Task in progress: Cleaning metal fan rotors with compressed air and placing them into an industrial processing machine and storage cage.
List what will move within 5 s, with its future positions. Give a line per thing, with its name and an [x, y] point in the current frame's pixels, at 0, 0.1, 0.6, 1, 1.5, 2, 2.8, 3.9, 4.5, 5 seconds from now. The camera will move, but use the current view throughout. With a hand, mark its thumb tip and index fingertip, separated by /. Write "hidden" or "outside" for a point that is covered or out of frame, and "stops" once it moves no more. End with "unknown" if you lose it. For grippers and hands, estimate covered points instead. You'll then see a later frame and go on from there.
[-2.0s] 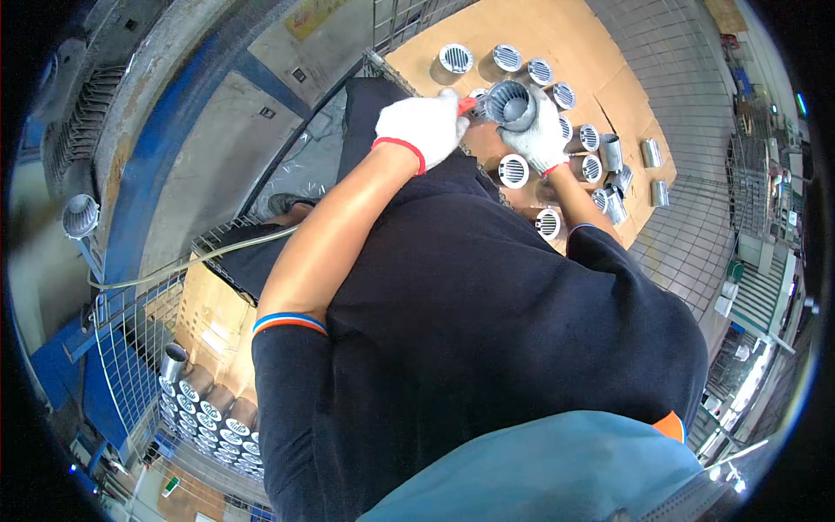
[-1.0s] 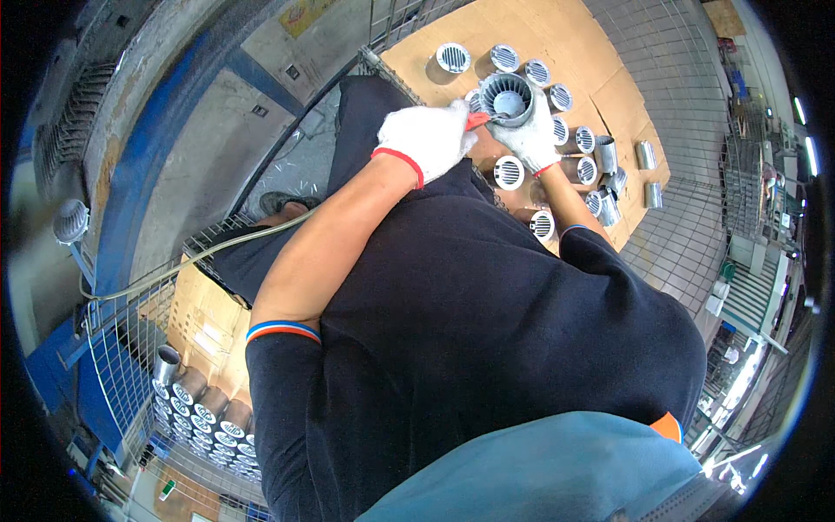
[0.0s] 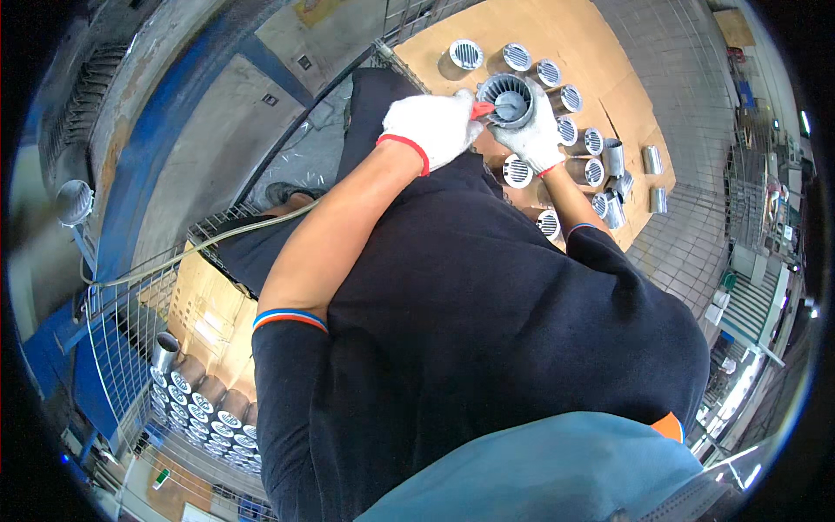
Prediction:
red air blow gun: [481, 110] [481, 117] [477, 116] [272, 40] [139, 132] [128, 134] [133, 98] stops
metal fan rotor: [505, 100] [507, 100] [504, 100] [519, 129] [504, 135] stops
left hand: [475, 122]/[456, 107] [474, 129]/[458, 115] [473, 129]/[455, 112] [304, 47]/[285, 33] [151, 111]/[139, 114] [136, 113]/[127, 122] [56, 263]/[57, 262] [65, 262]/[73, 263] stops
right hand: [489, 117]/[517, 82] [491, 114]/[516, 82] [492, 116]/[520, 80] [535, 148]/[526, 105] [515, 151]/[516, 128] [496, 130]/[504, 117] outside outside stops

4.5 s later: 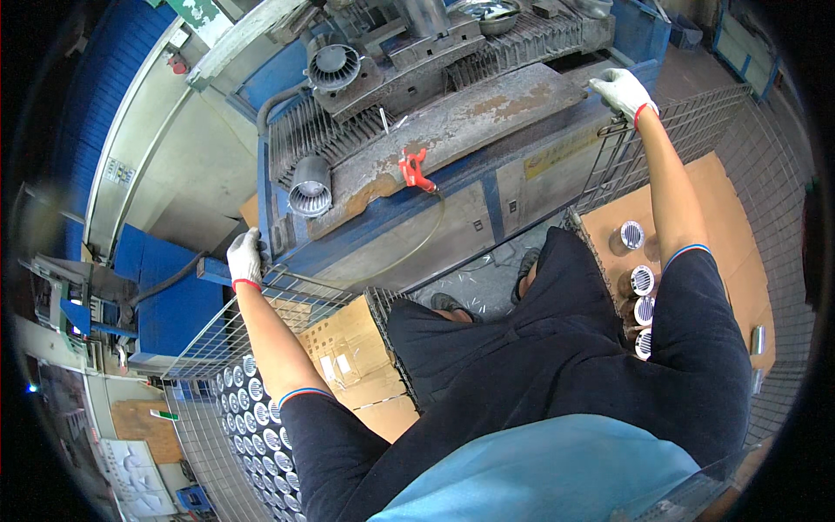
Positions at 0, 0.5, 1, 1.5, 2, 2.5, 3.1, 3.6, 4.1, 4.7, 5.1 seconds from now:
metal fan rotor: [425, 17] [425, 17] [425, 17] [425, 17] [384, 41] [475, 84] stops
metal fan rotor: [334, 67] [334, 67] [334, 67] [334, 67] [334, 67] [334, 67] [317, 85] [375, 62] [382, 50] stops
metal fan rotor: [311, 188] [311, 188] [311, 188] [311, 188] [311, 188] [311, 188] [311, 188] [311, 188] [309, 185] [288, 187] [269, 123]
left hand: [253, 228]/[260, 234] [252, 227]/[258, 234] [252, 228]/[259, 234] [248, 227]/[251, 229] [244, 229]/[248, 231] [260, 171]/[246, 170] [301, 69]/[287, 58] [256, 130]/[240, 124] [307, 194]/[283, 179] [267, 206]/[258, 195] [247, 136]/[239, 128]
right hand: [591, 82]/[598, 87] [591, 80]/[597, 85] [591, 79]/[598, 87] [565, 46]/[569, 25] [356, 34]/[401, 1] [488, 105]/[471, 62] [415, 91]/[382, 26] [364, 57]/outside [364, 43]/[394, 1] [369, 48]/outside [394, 34]/outside

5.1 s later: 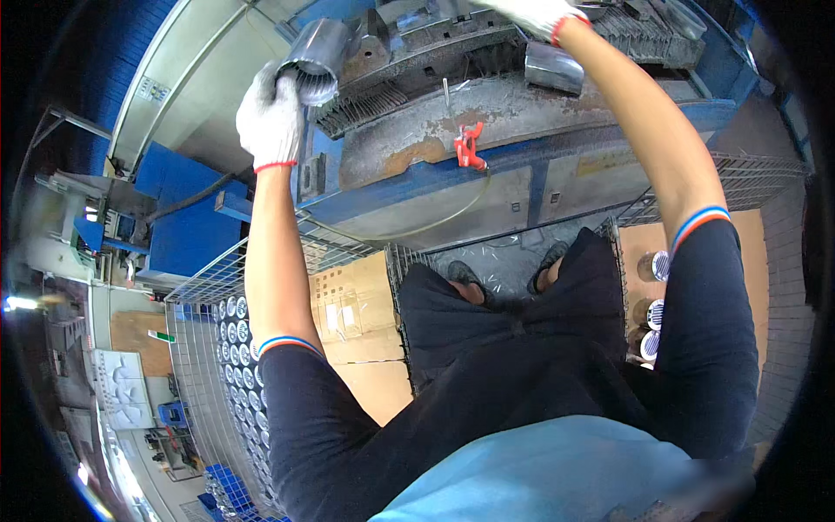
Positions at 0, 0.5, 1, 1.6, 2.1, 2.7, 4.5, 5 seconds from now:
metal fan rotor: [314, 63] [335, 34] stops
metal fan rotor: hidden hidden hidden hidden hidden hidden [405, 484] [350, 395]
left hand: [288, 73]/[280, 63] [312, 39]/[303, 34] [309, 33]/[313, 24] [311, 43]/[302, 19] [311, 36]/[298, 23] [455, 14]/[413, 12] [414, 495]/[397, 472] [351, 374]/[328, 355]
right hand: outside [681, 98]/[695, 76] [681, 105]/[691, 92] unknown

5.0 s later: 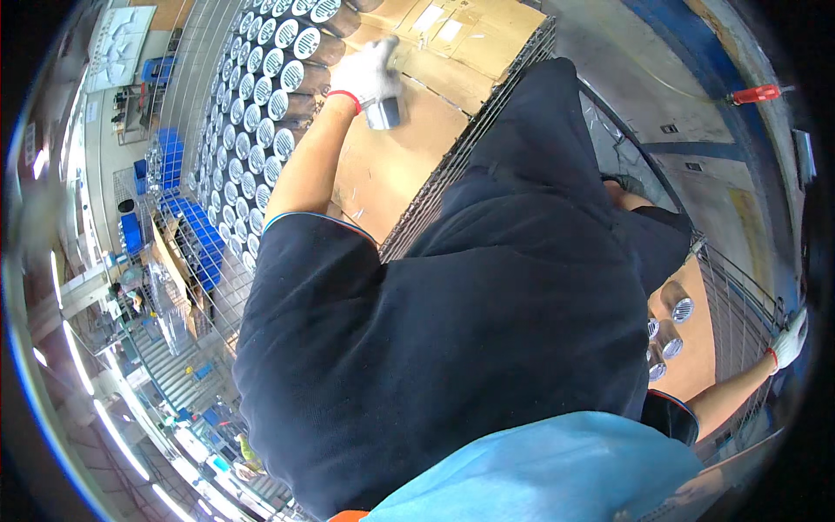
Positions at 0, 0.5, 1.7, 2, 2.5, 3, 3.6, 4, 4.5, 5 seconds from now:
metal fan rotor: [382, 107] [381, 80] [443, 56] stops
left hand: [402, 87]/[392, 50] [380, 100]/[368, 64] [424, 71]/[408, 37] [419, 76]/[391, 44] [392, 93]/[376, 50] [423, 74]/[407, 41] [445, 78]/[432, 44] [448, 84]/[444, 59] [448, 86]/[442, 64] [454, 82]/[450, 60]

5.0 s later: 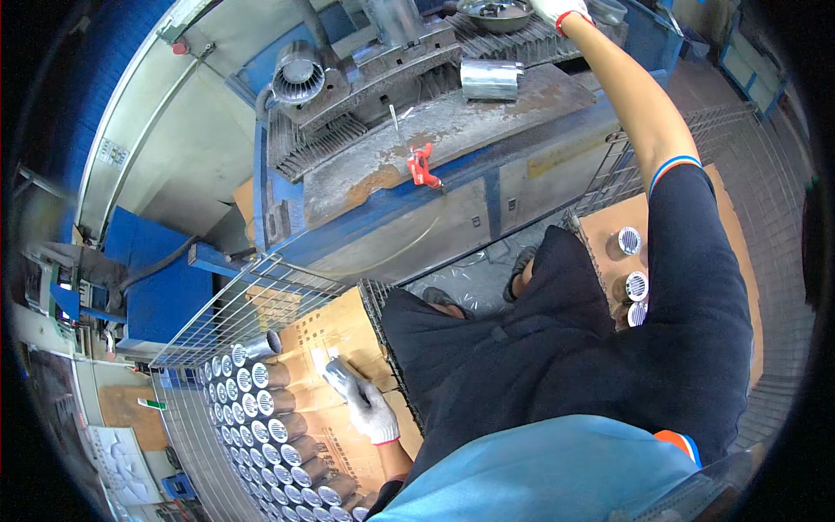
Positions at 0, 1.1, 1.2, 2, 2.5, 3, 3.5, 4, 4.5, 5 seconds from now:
red air blow gun: [421, 166] [442, 166] [453, 173] [627, 286] [628, 285] [629, 280] [629, 276] [627, 285] [630, 276] [558, 222]
metal fan rotor: [489, 80] [653, 156] [658, 170] [652, 280] [658, 278] [652, 278] [648, 278] [653, 277] [651, 276] [654, 219]
left hand: [364, 387]/[348, 379] [457, 161]/[422, 137] [471, 162]/[440, 138] [618, 298]/[605, 288] [619, 299]/[606, 288] [623, 293]/[607, 285] [623, 290]/[607, 281] [618, 299]/[605, 288] [622, 291]/[608, 280] [566, 240]/[550, 225]
right hand: outside [614, 157]/[637, 106] [631, 187]/[644, 141] [638, 292]/[663, 268] [640, 288]/[663, 266] [637, 291]/[660, 264] [636, 288]/[654, 264] [640, 289]/[661, 262] [638, 288]/[659, 261] [657, 237]/[664, 209]

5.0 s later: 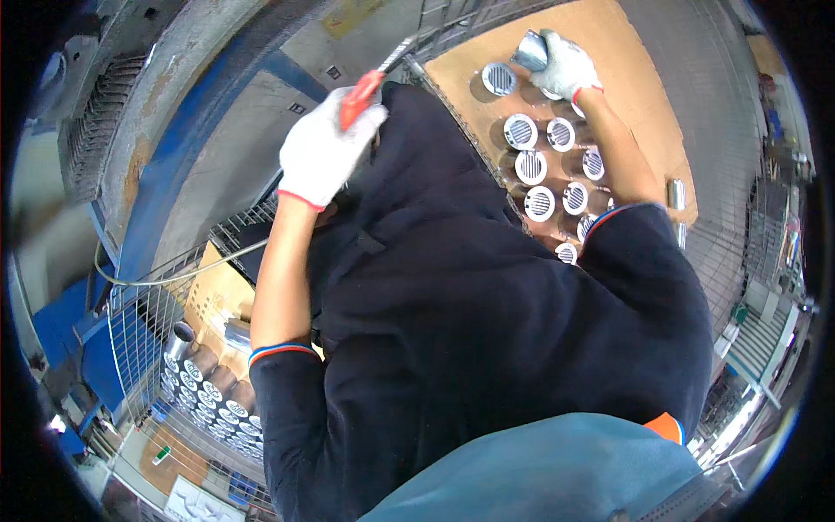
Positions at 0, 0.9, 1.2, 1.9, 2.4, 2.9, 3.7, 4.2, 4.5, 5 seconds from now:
red air blow gun: [361, 95] [176, 87] [188, 73] stops
metal fan rotor: [532, 52] [505, 46] stops
left hand: [382, 115]/[360, 98] [204, 99]/[173, 100] [220, 234]/[190, 237] [258, 333]/[233, 342] [258, 335]/[245, 338] stops
right hand: [539, 73]/[545, 39] [505, 42]/[513, 16] [503, 57]/[514, 34] outside outside outside outside stops

